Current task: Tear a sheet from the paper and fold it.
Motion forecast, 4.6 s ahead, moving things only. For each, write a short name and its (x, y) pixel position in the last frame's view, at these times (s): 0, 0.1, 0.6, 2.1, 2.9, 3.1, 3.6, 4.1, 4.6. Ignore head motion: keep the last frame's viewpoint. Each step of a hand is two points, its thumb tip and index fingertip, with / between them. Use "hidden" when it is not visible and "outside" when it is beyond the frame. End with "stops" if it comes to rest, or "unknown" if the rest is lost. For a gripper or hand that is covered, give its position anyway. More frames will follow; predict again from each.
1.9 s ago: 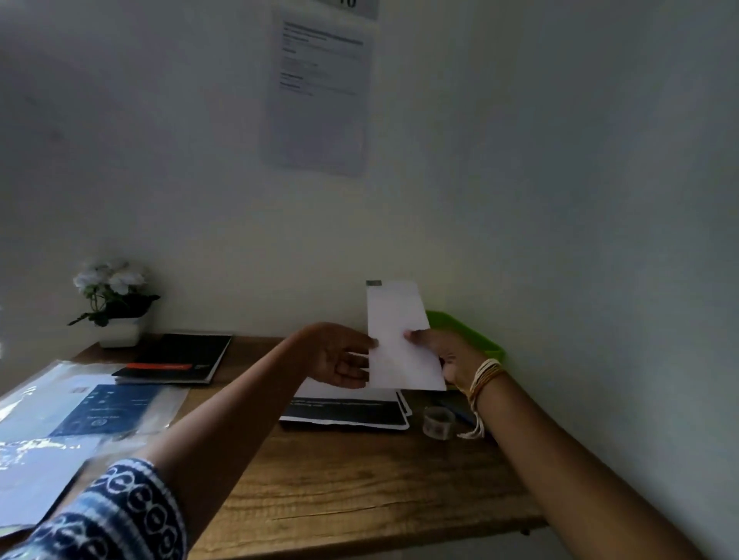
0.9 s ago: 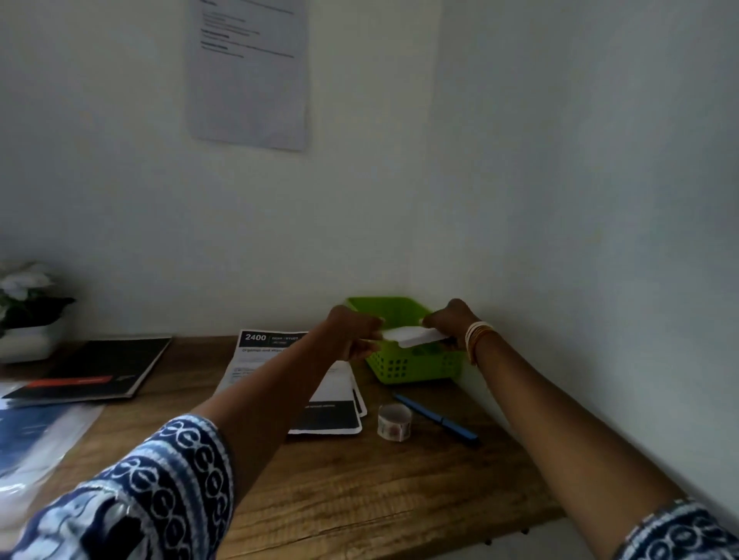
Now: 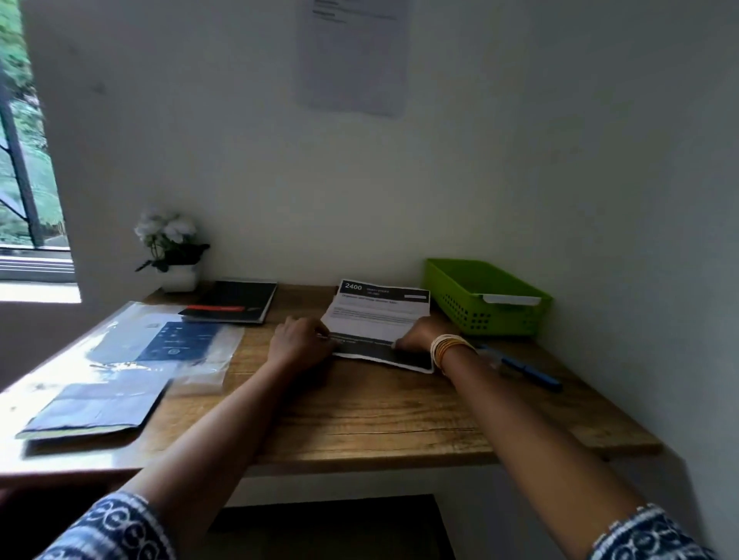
printed sheet headed 2400: (376, 321) (376, 320) (370, 311) (360, 322) (339, 337) (341, 337) (336, 334) (332, 340) (327, 333)
left hand: (337, 342)/(327, 333) (335, 337)/(326, 328) (320, 320)/(318, 307) (285, 325)/(274, 327) (264, 332)/(253, 314) (264, 330)/(254, 315) (269, 293)/(284, 306) (306, 335)/(313, 337) (301, 340)/(313, 340)
right hand: (394, 343)/(416, 330) (394, 343)/(414, 330) (353, 341)/(375, 333) (305, 349)/(298, 342) (352, 343)/(364, 327) (361, 341)/(375, 326) (342, 342)/(340, 337) (343, 341)/(340, 334) (329, 358)/(326, 347)

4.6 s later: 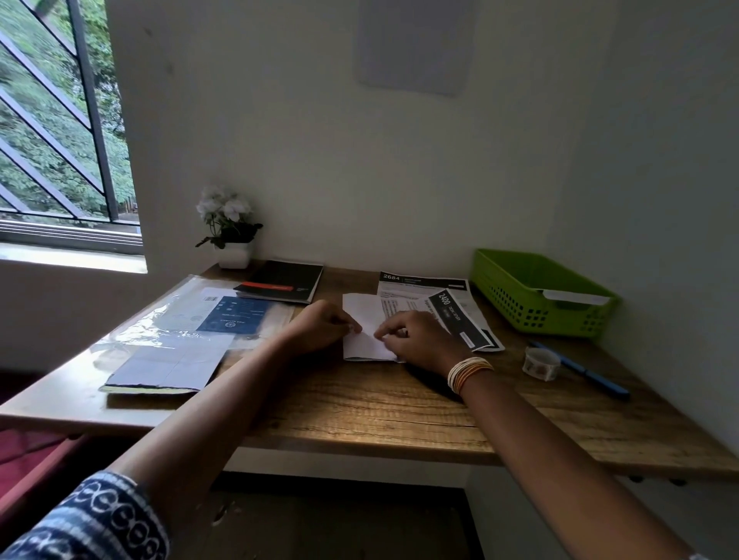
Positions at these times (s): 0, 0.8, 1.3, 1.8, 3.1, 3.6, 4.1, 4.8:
printed sheet headed 2400: (375, 319) (384, 313) (389, 321) (395, 323) (391, 326) (393, 327) (364, 327) (384, 338)
left hand: (349, 323)/(360, 324) (344, 312)/(345, 313) (355, 294)/(356, 291) (372, 314)/(378, 317) (372, 316)/(380, 305) (373, 328)/(380, 314) (378, 345)/(385, 321) (352, 344)/(348, 318)
right hand: (377, 343)/(374, 332) (374, 346)/(370, 329) (380, 317)/(372, 319) (402, 315)/(410, 299) (392, 305)/(387, 314) (418, 326)/(408, 310) (375, 337)/(383, 328) (401, 349)/(427, 328)

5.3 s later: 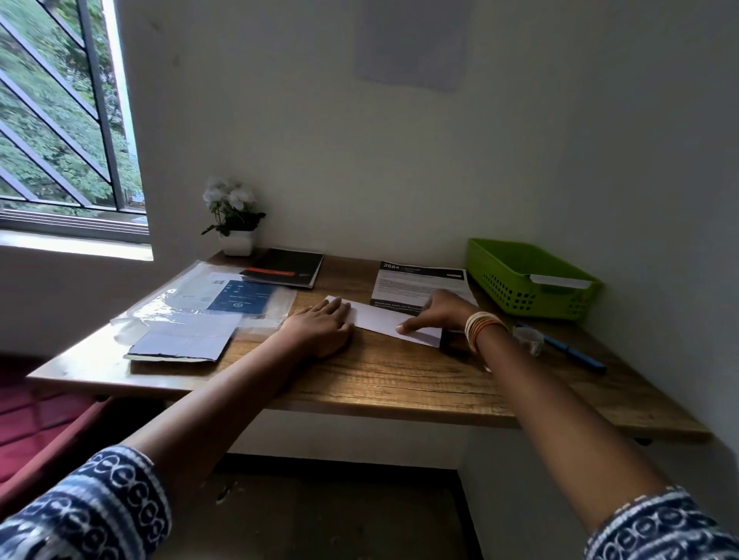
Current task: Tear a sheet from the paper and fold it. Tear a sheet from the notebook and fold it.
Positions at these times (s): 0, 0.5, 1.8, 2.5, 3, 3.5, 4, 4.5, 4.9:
printed sheet headed 2400: (383, 320) (388, 328) (425, 320) stops
plain white envelope: (187, 336) (187, 336) (192, 334) (180, 330) (177, 324) (198, 313) (239, 254) (331, 228) (331, 247)
left hand: (354, 323)/(350, 299) (360, 324)/(360, 299) (174, 324)/(184, 315) (169, 323)/(168, 309) (159, 320)/(166, 304) (156, 323)/(177, 303) (205, 298)/(195, 309) (236, 259)/(249, 256) (270, 238)/(266, 221)
right hand: (394, 331)/(426, 319) (389, 332)/(418, 318) (198, 359)/(216, 337) (187, 352)/(201, 334) (196, 343)/(202, 337) (219, 308)/(211, 314) (306, 215)/(287, 217) (425, 203)/(418, 196) (401, 252)/(386, 240)

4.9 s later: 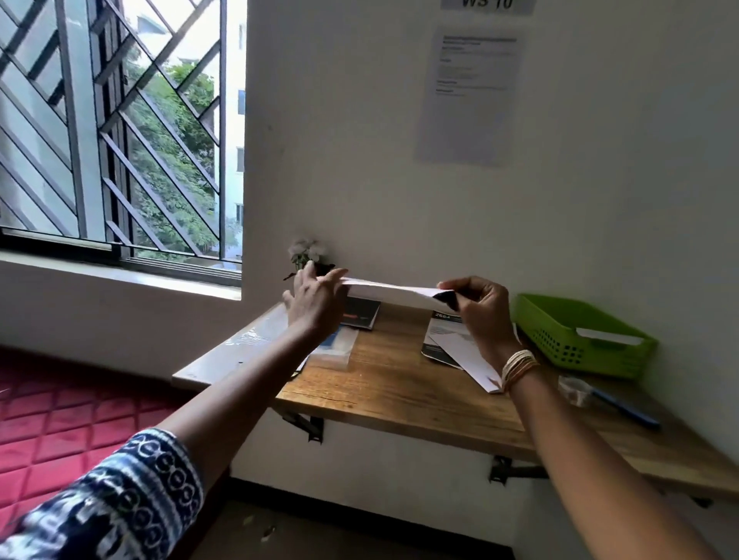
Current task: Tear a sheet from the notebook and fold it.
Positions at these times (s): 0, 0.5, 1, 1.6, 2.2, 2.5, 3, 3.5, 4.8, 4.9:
printed sheet headed 2400: (469, 359) (469, 359) (469, 359) (463, 354) (462, 353) (458, 351) (446, 352) (443, 361) (433, 360) (425, 353)
plain white envelope: (393, 293) (383, 327) (375, 323) (387, 324) (394, 324) (393, 322) (384, 317) (374, 314) (408, 324) (407, 322)
left hand: (345, 284)/(342, 272) (360, 335)/(368, 314) (382, 349)/(388, 345) (400, 344)/(404, 345) (397, 345)/(403, 332) (393, 338)/(402, 341) (404, 344)/(410, 343) (393, 340)/(403, 339) (410, 342)/(411, 337) (405, 338)/(405, 338)
right hand: (451, 300)/(438, 289) (419, 344)/(408, 343) (405, 348)/(398, 345) (453, 354)/(489, 349) (460, 348)/(480, 342) (454, 345)/(470, 339) (444, 344)/(454, 328) (443, 357)/(445, 335) (434, 352)/(450, 337) (429, 350)/(436, 335)

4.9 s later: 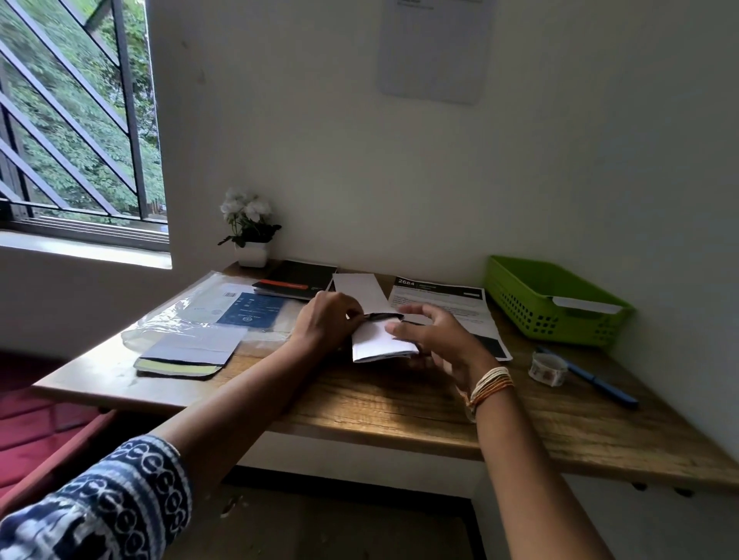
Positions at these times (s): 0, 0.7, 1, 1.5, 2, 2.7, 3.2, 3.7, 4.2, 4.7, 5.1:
printed sheet headed 2400: (381, 339) (380, 326) (393, 329) hidden hidden hidden hidden hidden hidden hidden hidden
plain white envelope: (364, 294) (369, 290) (381, 297) (395, 310) (383, 308) (374, 307) (377, 315) (380, 308) (379, 305) (357, 276) (345, 267)
left hand: (361, 314)/(362, 314) (361, 310)/(367, 316) (374, 320)/(381, 324) (383, 328)/(391, 324) (366, 326)/(374, 321) (377, 339)/(385, 336) (370, 345)/(375, 335) (393, 341)/(383, 335) (382, 331)/(386, 323) (342, 274)/(351, 276) (316, 265)/(326, 268)
right hand: (387, 331)/(396, 311) (380, 337)/(389, 316) (394, 325)/(411, 308) (417, 331)/(418, 318) (398, 344)/(397, 332) (395, 339)/(392, 335) (416, 352)/(401, 341) (428, 354)/(410, 337) (408, 328)/(407, 328) (398, 287)/(399, 290) (412, 282)/(424, 288)

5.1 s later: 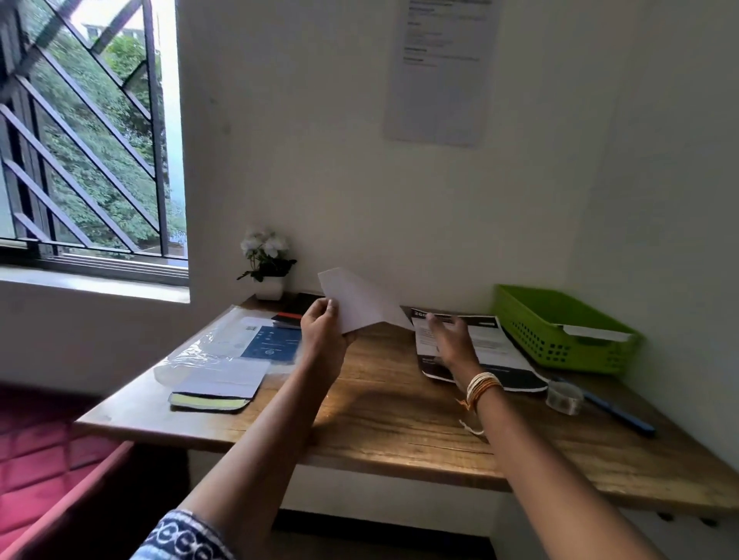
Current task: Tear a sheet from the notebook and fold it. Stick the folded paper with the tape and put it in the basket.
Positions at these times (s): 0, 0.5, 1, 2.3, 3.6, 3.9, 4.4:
plain white envelope: (363, 300) (375, 289) (411, 308) (422, 380) (414, 382) (421, 380) (421, 380)
roll of clear tape: (565, 398) (565, 398) (565, 398) (565, 398) (565, 398) (554, 393) (452, 324)
left hand: (336, 300)/(347, 302) (328, 297)/(334, 294) (339, 319)/(345, 315) (419, 385)/(416, 358) (475, 393)/(461, 370) (490, 385)/(469, 373) (455, 340)/(449, 330)
right hand: (427, 313)/(438, 318) (431, 312)/(429, 334) (499, 315)/(476, 312) (433, 388)/(442, 364) (513, 388)/(516, 370) (556, 394)/(556, 385) (456, 322)/(463, 313)

